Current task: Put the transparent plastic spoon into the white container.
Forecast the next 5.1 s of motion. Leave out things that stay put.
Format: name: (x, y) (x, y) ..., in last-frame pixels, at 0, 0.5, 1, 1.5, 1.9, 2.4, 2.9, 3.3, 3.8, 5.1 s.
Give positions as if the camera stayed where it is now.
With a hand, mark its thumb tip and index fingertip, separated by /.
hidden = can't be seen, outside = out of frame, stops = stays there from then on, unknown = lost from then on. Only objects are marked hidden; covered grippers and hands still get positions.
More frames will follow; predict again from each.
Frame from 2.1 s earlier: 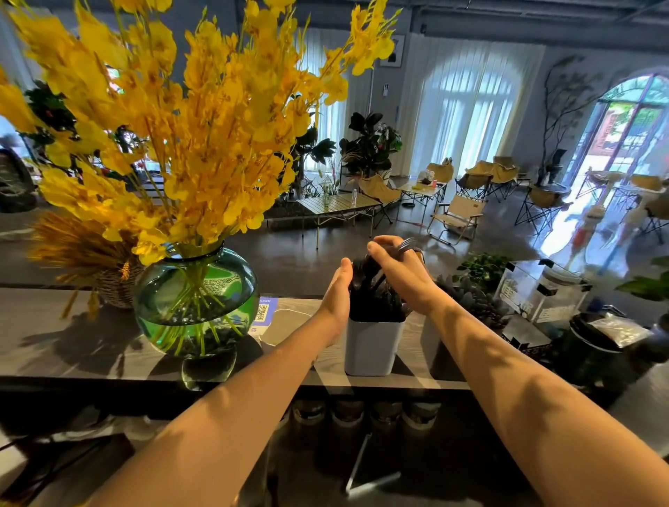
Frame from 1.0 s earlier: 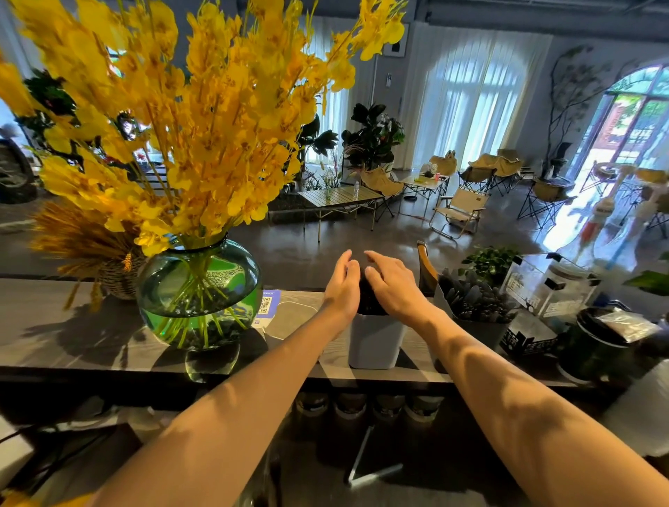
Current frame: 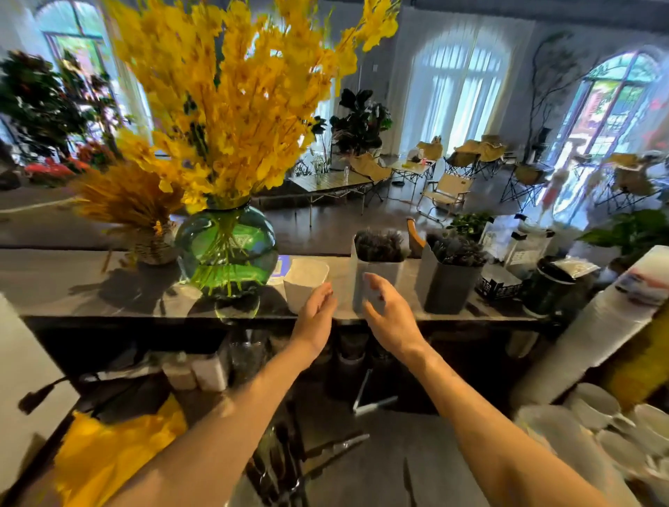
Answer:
bunch of black plastic forks: (280, 460) (280, 460) (280, 460) (280, 460) (277, 474) (271, 476) (269, 487) (268, 479) (270, 475) (270, 463)
left hand: (335, 299)/(335, 287) (271, 453)/(273, 437) outside/(247, 497) (261, 476)/(263, 476) (261, 478)/(268, 470) (260, 489)/(267, 476) (250, 504)/(257, 490) (252, 487)/(249, 481) (260, 461)/(239, 473) (253, 464)/(254, 462)
right hand: (362, 302)/(367, 274) (308, 441)/(308, 415) (292, 489)/(287, 474) (294, 439)/(289, 442) (285, 425)/(289, 433) (302, 433)/(306, 430) (273, 473)/(293, 472) (282, 473)/(289, 471) (287, 470)/(294, 467) (286, 466)/(289, 474)

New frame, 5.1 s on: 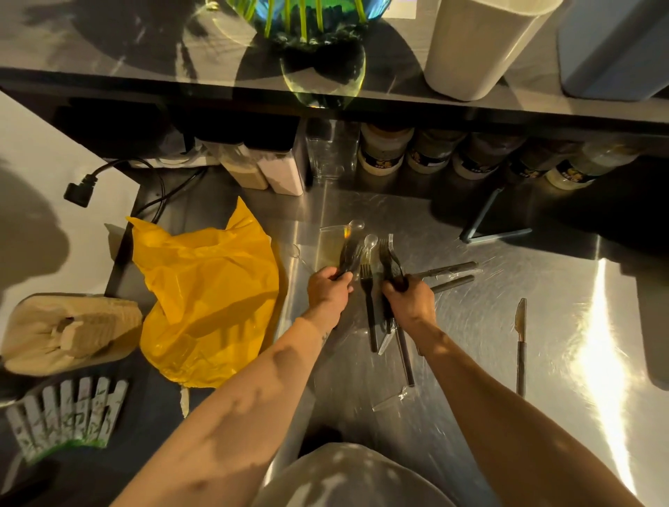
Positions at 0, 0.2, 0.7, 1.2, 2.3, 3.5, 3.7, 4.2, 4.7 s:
bunch of black plastic forks: (366, 277) (363, 281) (352, 290) (356, 297) (408, 357) (354, 362) (360, 359) (370, 365) (370, 367)
left hand: (347, 275)/(348, 274) (348, 281)/(350, 278) (341, 297)/(344, 293) (342, 311)/(348, 305) (421, 362)/(426, 362) (368, 356)/(372, 364) (378, 358)/(381, 364) (386, 362)/(389, 371) (387, 364)/(390, 371)
right hand: (386, 284)/(389, 291) (391, 286)/(394, 283) (364, 289)/(374, 295) (373, 299)/(377, 310) (437, 371)/(411, 356) (408, 339)/(417, 331) (412, 340)/(419, 335) (417, 357)/(425, 354) (420, 363)/(427, 351)

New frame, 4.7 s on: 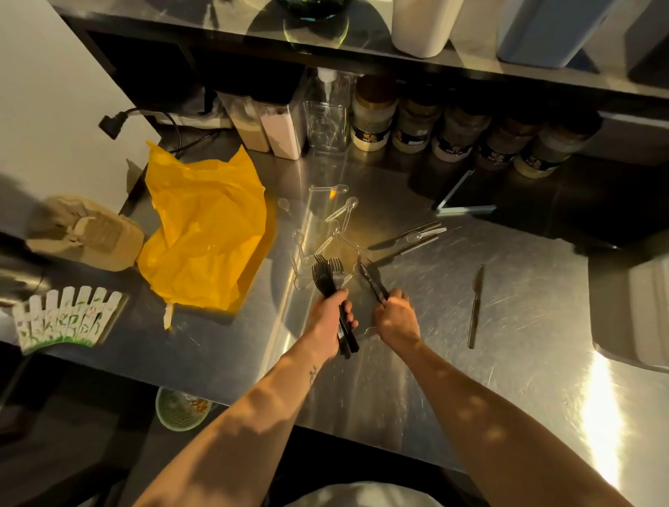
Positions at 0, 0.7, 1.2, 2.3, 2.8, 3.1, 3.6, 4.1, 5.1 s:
bunch of black plastic forks: (334, 299) (344, 272) (359, 235) (433, 133) (506, 107) (528, 79) outside outside outside
left hand: (349, 295)/(350, 300) (353, 266)/(367, 267) (375, 223)/(385, 234) (480, 127)/(459, 171) (500, 154)/(515, 156) (517, 119)/(503, 114) (581, 46)/(597, 0) outside outside
right hand: (382, 307)/(390, 301) (376, 293)/(368, 290) (389, 261)/(387, 234) (495, 176)/(444, 175) (537, 81)/(486, 105) (486, 79)/(499, 79) outside outside outside

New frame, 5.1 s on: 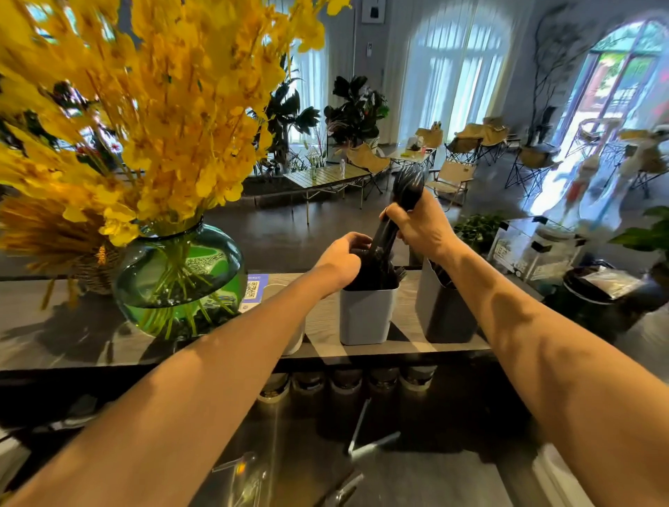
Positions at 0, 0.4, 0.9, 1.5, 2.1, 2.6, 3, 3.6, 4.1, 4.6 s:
bunch of black plastic forks: (395, 217) (422, 219) (415, 233) (410, 242) (398, 244) (387, 249) (394, 252) (394, 251) (388, 252) (375, 261)
left hand: (351, 268)/(373, 249) (383, 277)/(377, 253) (366, 280)/(363, 260) (362, 284)/(365, 256) (365, 274)/(368, 257) (369, 278)/(363, 252) (377, 264)/(374, 265) (368, 267)/(373, 260) (382, 262)/(377, 219) (379, 275)/(374, 250)
right hand: (385, 208)/(393, 209) (413, 209)/(419, 213) (410, 224)/(416, 229) (408, 233)/(412, 234) (389, 238)/(399, 236) (381, 263)/(383, 253) (381, 244)/(411, 217) (384, 239)/(397, 234) (403, 230)/(388, 229) (383, 258)/(380, 254)

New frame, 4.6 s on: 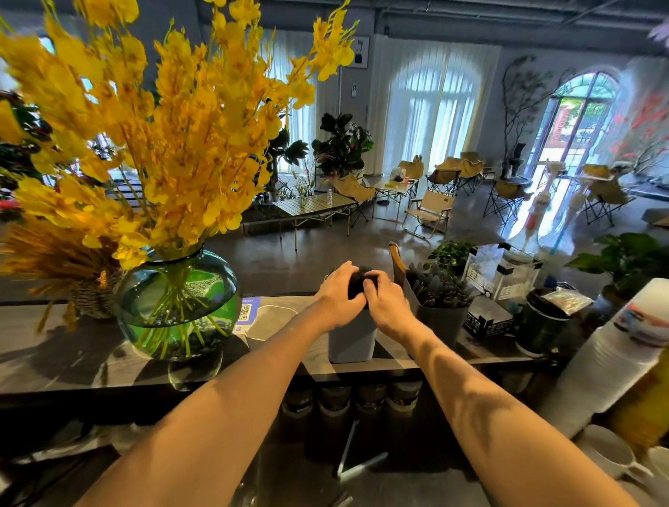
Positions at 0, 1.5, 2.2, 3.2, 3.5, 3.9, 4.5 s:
left hand: (363, 295)/(358, 273) (360, 298)/(353, 272) outside outside outside outside outside
right hand: (366, 279)/(364, 276) (374, 311)/(376, 276) outside outside outside outside outside

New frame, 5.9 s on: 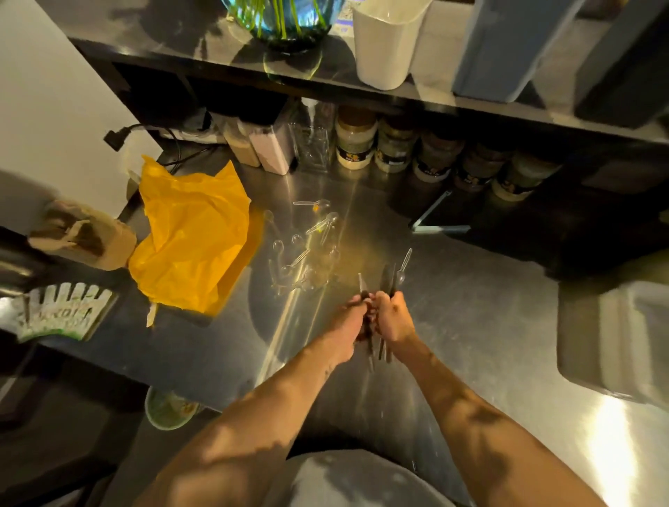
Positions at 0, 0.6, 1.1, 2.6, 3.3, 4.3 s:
black plastic knife: (367, 319) (392, 346) (370, 332) (516, 253) outside outside
pair of black plastic knives: (389, 319) (397, 335) (370, 331) (515, 251) outside outside
transparent plastic spoon: (403, 266) (413, 283) (407, 295) hidden hidden hidden
left hand: (368, 303)/(380, 302) (395, 325)/(406, 321) (375, 281)/(378, 306) (461, 231)/(481, 245) outside outside
right hand: (378, 295)/(377, 301) (395, 313)/(385, 319) (427, 320)/(396, 311) (570, 218)/(558, 225) outside outside

